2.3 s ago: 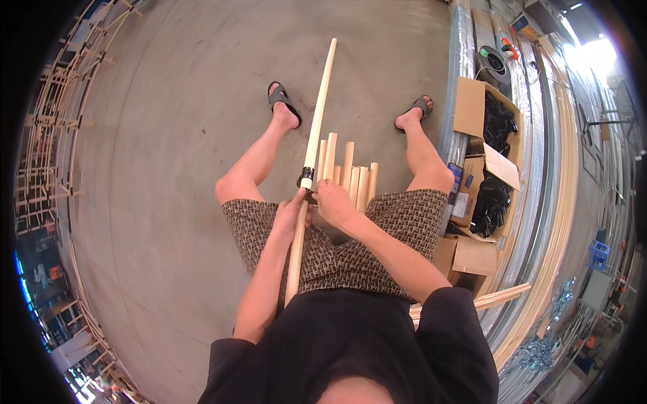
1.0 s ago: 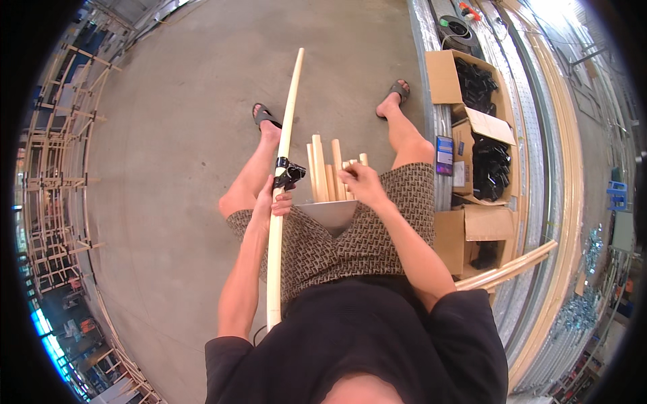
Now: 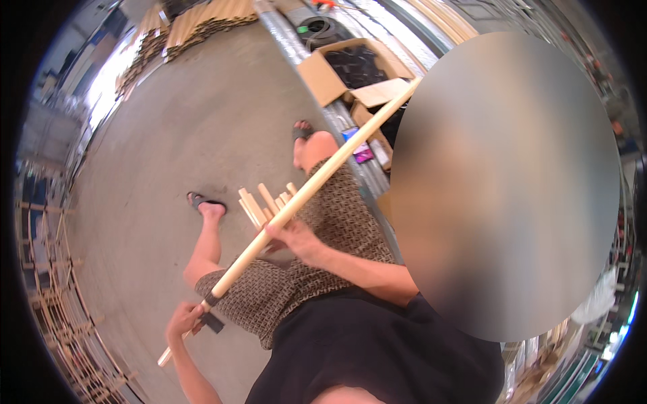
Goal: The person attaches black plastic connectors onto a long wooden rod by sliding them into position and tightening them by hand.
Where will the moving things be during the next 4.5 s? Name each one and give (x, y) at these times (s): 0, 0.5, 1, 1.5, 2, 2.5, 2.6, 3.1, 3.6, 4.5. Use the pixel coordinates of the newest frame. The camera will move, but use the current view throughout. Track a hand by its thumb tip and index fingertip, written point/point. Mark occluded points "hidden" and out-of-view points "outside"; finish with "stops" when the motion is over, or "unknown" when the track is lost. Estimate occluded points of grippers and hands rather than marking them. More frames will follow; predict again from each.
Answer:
long wooden rod: (288, 211) (293, 200) (286, 233) (268, 253) (295, 229) (278, 234) stops
black plastic connector: (211, 299) (198, 271) (201, 272) (198, 279) (199, 271) (204, 273) stops
black plastic connector: hidden hidden hidden hidden hidden (345, 211) (305, 219) (274, 252) (283, 248) (280, 254)
left hand: (203, 303)/(205, 316) (192, 270)/(189, 274) (192, 274)/(178, 271) (189, 270)/(181, 272) (200, 239)/(190, 242) (334, 223)/(331, 201) (311, 228)/(307, 208) (290, 256)/(277, 241) (286, 261)/(278, 243) (286, 263)/(278, 243)
right hand: (266, 223)/(261, 225) (274, 223)/(269, 227) (456, 207)/(453, 209) (430, 205)/(435, 205) (443, 210)/(447, 214) (364, 226)/(355, 206) (322, 236)/(313, 217) (286, 250)/(287, 242) (293, 250)/(295, 245) (292, 261)/(293, 248)

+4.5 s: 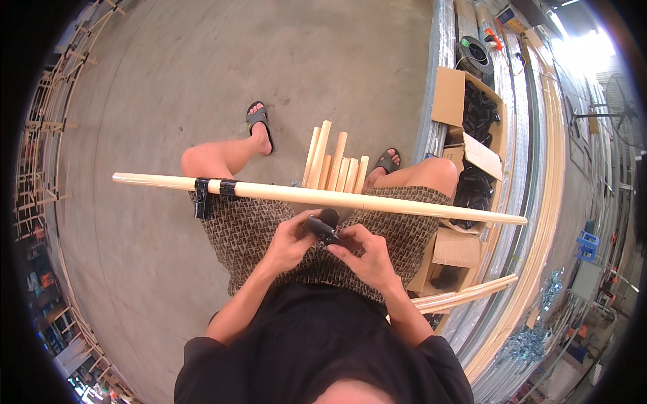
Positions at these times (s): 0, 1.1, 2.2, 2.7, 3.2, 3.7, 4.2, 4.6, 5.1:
black plastic connector: (322, 227) (343, 217) (335, 232) (346, 228) (345, 226) (342, 226) (350, 229) stops
left hand: (320, 239)/(326, 214) (337, 234)/(331, 214) (328, 229)/(336, 231) (338, 227)/(345, 227) (337, 228)/(343, 221) (333, 225)/(341, 221) (342, 227)/(351, 223) (344, 230)/(351, 226) (353, 226)/(359, 221)
right hand: (333, 247)/(341, 235) (353, 231)/(364, 222) (344, 240)/(344, 234) (352, 234)/(355, 232) (353, 228)/(358, 226) (354, 231)/(356, 228) (357, 245)/(360, 220) (363, 248)/(361, 223) (399, 240)/(398, 224)

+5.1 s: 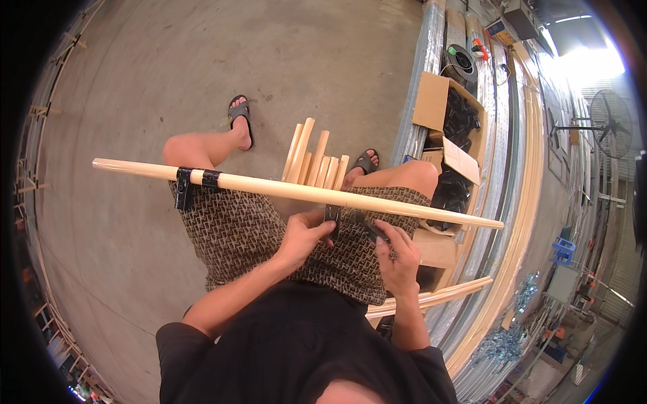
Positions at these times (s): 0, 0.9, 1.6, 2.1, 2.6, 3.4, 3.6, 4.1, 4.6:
black plastic connector: (332, 224) (350, 202) (346, 203) (346, 209) stops
left hand: (333, 224)/(339, 219) (338, 220)/(342, 216) (341, 223)/(345, 213) (342, 225)/(346, 214) (341, 227)/(348, 209) (349, 219)/(354, 215) (352, 225)/(354, 217) stops
right hand: (380, 239)/(379, 222) (366, 211)/(365, 188) (356, 220)/(350, 195) (354, 225)/(351, 199) (347, 235)/(344, 208) (359, 226)/(346, 207) stops

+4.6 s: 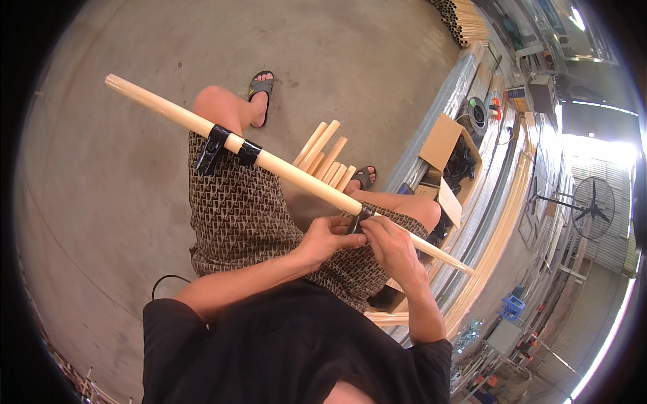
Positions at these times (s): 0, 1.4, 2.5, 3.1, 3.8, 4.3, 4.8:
right hand: (370, 236)/(365, 223) (364, 226)/(374, 226) (367, 239)/(367, 232) (358, 232)/(365, 228) stops

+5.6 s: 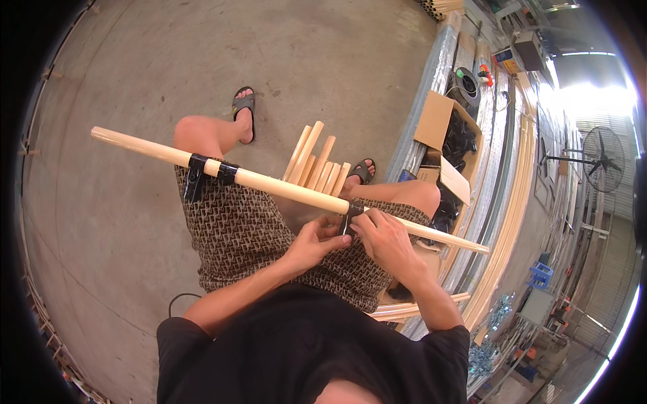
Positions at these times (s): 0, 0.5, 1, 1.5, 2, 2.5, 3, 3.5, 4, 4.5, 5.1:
long wooden rod: (300, 194) (300, 194) (298, 194) (302, 194) (316, 199) (353, 207) (368, 208) (375, 203) (362, 209) (369, 212) (334, 202)
black plastic connector: (351, 218) (349, 217) (349, 218) (349, 217) (350, 219) (346, 205) (344, 199) (334, 210) (334, 215) stops
left hand: (348, 237)/(346, 223) (345, 237)/(342, 222) (345, 237)/(342, 222) (344, 237)/(341, 222) (341, 238)/(339, 224) (330, 231)/(327, 215) (324, 226)/(323, 206) (338, 211)/(334, 201) (336, 216)/(329, 212) (335, 212)/(331, 209) (323, 197)/(325, 192)
right hand: (356, 229)/(360, 222) (356, 230)/(358, 222) (353, 228)/(357, 218) (355, 229)/(358, 222) (352, 229)/(357, 224) (338, 227)/(345, 220) (329, 217)/(335, 212) (420, 272)/(417, 269) (386, 264)/(388, 263) (392, 276)/(394, 279) (424, 301)/(420, 296)

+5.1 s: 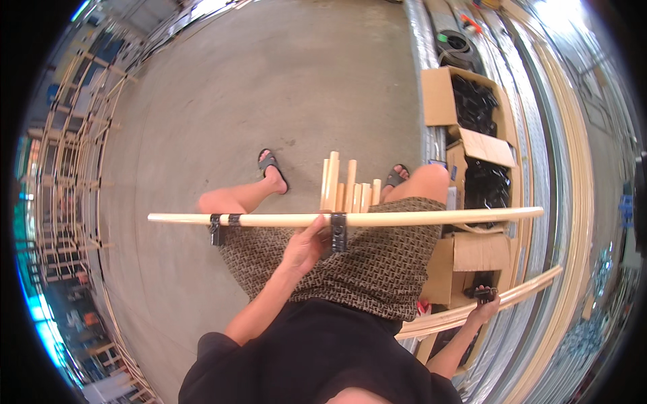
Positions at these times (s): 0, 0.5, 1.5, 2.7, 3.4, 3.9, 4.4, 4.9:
long wooden rod: (329, 219) (310, 219) (315, 221) (341, 198) stops
black plastic connector: (339, 232) (297, 239) (279, 228) (308, 205) (313, 203) stops
black plastic connector: (481, 294) (485, 269) (442, 232) (443, 228) (396, 228) (387, 242) (389, 228) (392, 229)
left hand: (318, 217)/(326, 212) (280, 214)/(291, 210) (263, 215)/(271, 215) (295, 189)/(302, 190) (387, 244)/(390, 226) (382, 240)/(398, 241) (381, 236)/(389, 223) (382, 230)/(392, 224)
right hand: (498, 292)/(492, 288) (501, 248)/(493, 243) (441, 222)/(436, 208) (451, 211)/(444, 199) (406, 215)/(394, 198) (394, 226)/(384, 214) (396, 235)/(401, 239) (406, 240)/(409, 234)

